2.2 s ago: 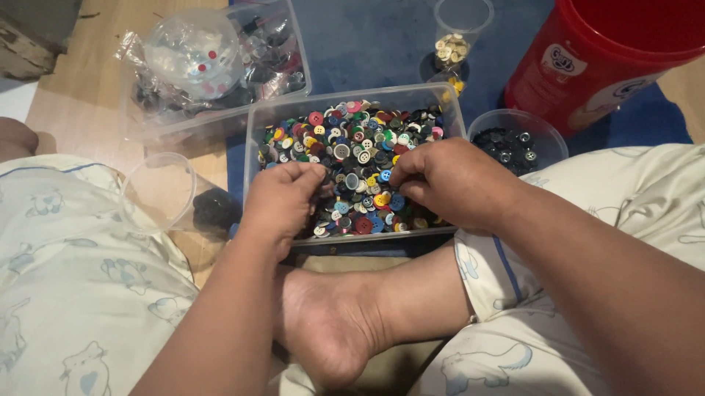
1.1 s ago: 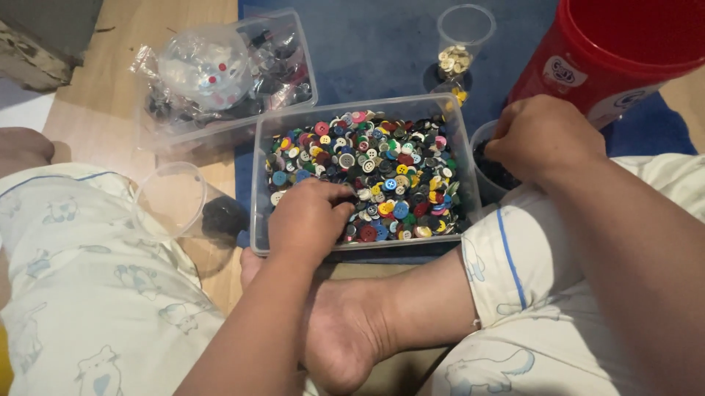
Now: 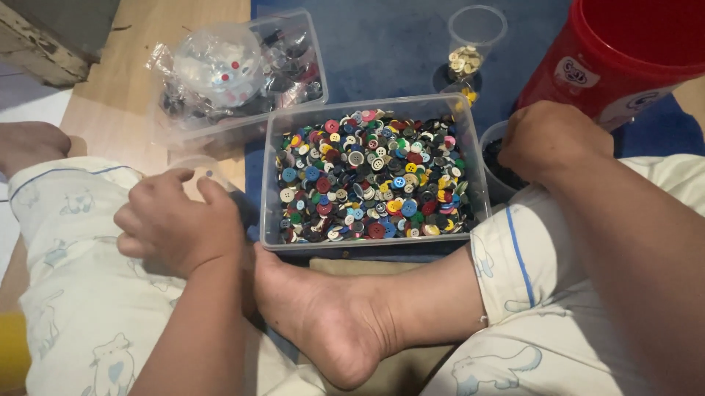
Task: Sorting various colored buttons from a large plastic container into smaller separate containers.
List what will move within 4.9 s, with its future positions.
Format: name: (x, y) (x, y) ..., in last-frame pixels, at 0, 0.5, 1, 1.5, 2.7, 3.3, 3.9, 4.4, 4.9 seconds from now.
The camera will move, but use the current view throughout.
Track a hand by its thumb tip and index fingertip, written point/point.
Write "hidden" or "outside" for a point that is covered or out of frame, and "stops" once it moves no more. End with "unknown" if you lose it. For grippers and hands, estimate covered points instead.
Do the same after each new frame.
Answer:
left hand: (207, 182)/(196, 173) (310, 210)/(303, 205) (299, 182)/(302, 169) (290, 180)/(284, 171) (312, 192)/(312, 182) (303, 179)/(301, 185) (318, 180)/(316, 170) (311, 198)/(318, 196) (370, 234)/(377, 231)
right hand: (515, 157)/(513, 150) (504, 151)/(503, 148) (479, 150)/(479, 143) (471, 146)/(469, 142) (470, 146)/(466, 145) (469, 147)/(464, 145) (468, 148)/(462, 148) (470, 149)/(464, 148) (405, 235)/(395, 238)

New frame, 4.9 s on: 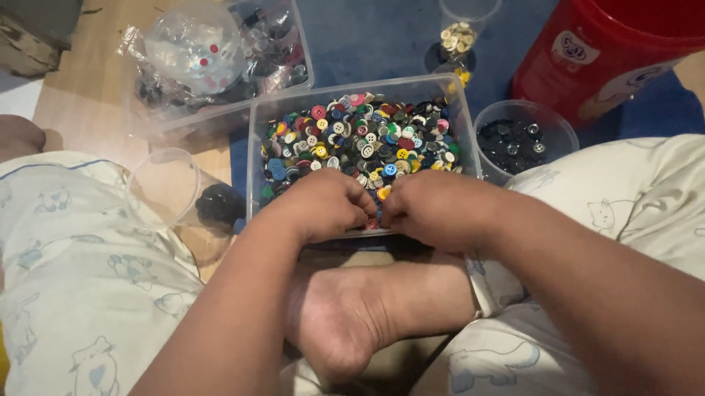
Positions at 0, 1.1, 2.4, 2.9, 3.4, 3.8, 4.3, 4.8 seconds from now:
small white button: hidden hidden hidden hidden hidden hidden (373, 176) (385, 142)
left hand: (364, 223)/(371, 221) (319, 178)/(338, 167) (344, 194)/(346, 175) (351, 212)/(354, 190) (357, 214)/(365, 206) (362, 208)/(365, 198) (362, 185)/(369, 182) (370, 157)/(369, 150)
right hand: (399, 224)/(389, 227) (385, 180)/(367, 158) (418, 154)/(402, 152) (395, 197)/(377, 192) (406, 137)/(394, 139) (381, 182)/(379, 169) (380, 184)/(366, 168) (389, 140)/(384, 137)

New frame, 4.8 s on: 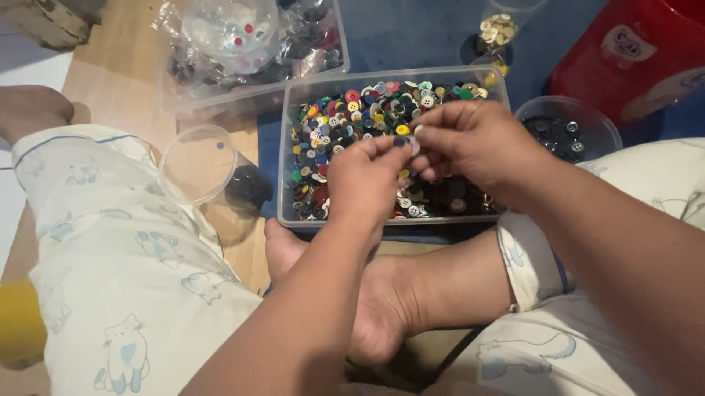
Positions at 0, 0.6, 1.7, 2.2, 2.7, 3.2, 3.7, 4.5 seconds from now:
large lilac button: (412, 145) (417, 112) (438, 134) (438, 134) (438, 134) hidden hidden hidden
small white button: (420, 130) (434, 100) hidden hidden hidden hidden hidden hidden
black button: (400, 141) (405, 107) hidden hidden hidden hidden hidden hidden
left hand: (404, 144)/(401, 137) (397, 112)/(406, 110) (362, 168)/(357, 164) (384, 195)/(377, 206) (385, 191)/(383, 186) (388, 193)/(381, 199) (391, 191)/(387, 196) (395, 192)/(389, 197)
right hand: (425, 127)/(418, 124) (438, 102)/(428, 105) (544, 107)/(541, 104) (411, 215)/(401, 218) (413, 197)/(399, 195) (427, 143)/(406, 105) (408, 172)/(403, 158) (422, 184)/(412, 180)

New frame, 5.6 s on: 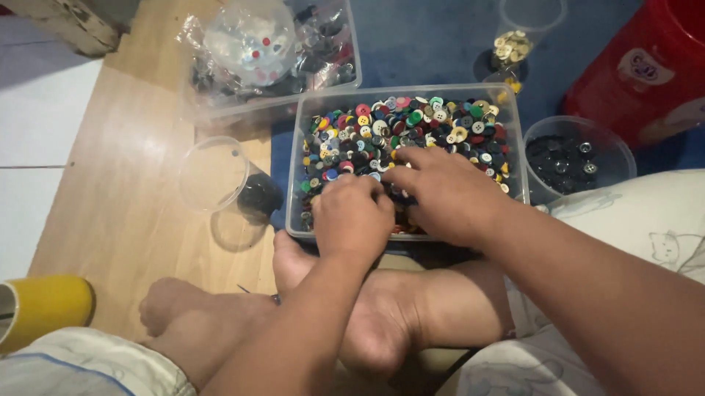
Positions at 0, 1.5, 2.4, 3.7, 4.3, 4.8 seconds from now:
left hand: (376, 195)/(374, 194) (382, 181)/(379, 168) (393, 210)/(388, 205) (399, 215)/(389, 181) (401, 219)/(384, 145) (401, 217)/(389, 167)
right hand: (415, 217)/(393, 182) (400, 204)/(393, 181) (464, 213)/(443, 215) (472, 186)/(440, 203) (430, 177)/(402, 152) (469, 174)/(438, 176)

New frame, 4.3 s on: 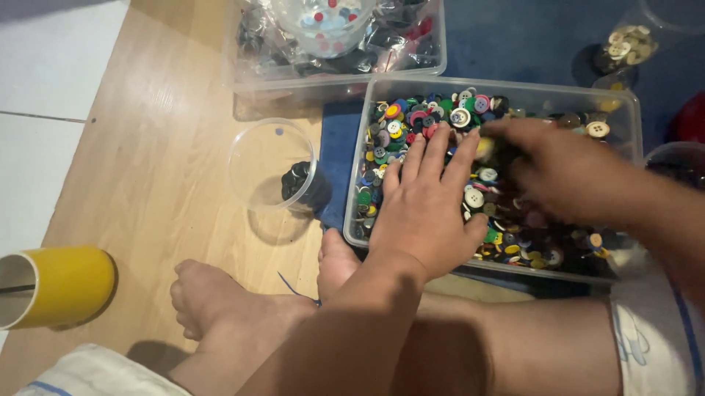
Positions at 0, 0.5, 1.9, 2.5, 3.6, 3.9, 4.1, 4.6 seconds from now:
left hand: (474, 220)/(468, 133) (473, 219)/(465, 158) (473, 220)/(464, 159) (472, 220)/(464, 159) (484, 211)/(463, 156) (468, 148)/(462, 135) (463, 136)/(464, 135) (457, 165)/(457, 153)
right hand: (515, 175)/(480, 141) (565, 176)/(519, 174) (514, 139)/(523, 129) (545, 128)/(534, 120) (496, 135)/(494, 145) (500, 135)/(498, 149) (503, 132)/(488, 146) (513, 139)/(501, 129)

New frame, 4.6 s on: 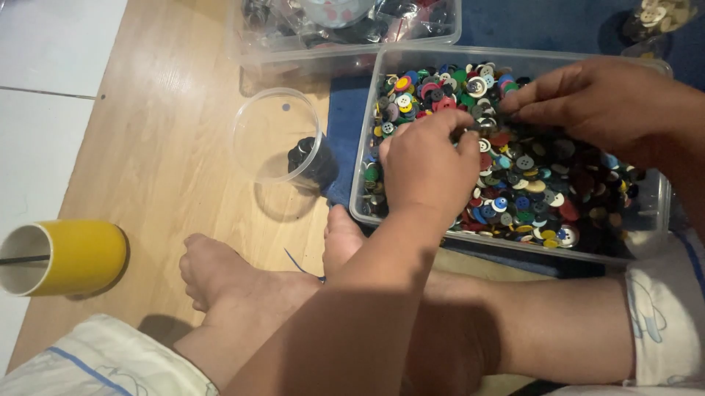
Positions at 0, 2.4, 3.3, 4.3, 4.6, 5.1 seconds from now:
handful of mixed buttons: hidden hidden hidden (546, 124) (564, 106) hidden
left hand: (466, 143)/(467, 131) (461, 153)/(464, 145) (452, 155)/(452, 132) stops
right hand: (527, 116)/(515, 107) (642, 111)/(631, 103) (606, 115)/(589, 105) (567, 100)/(548, 99) (590, 82)/(561, 79) (573, 105)/(564, 105)

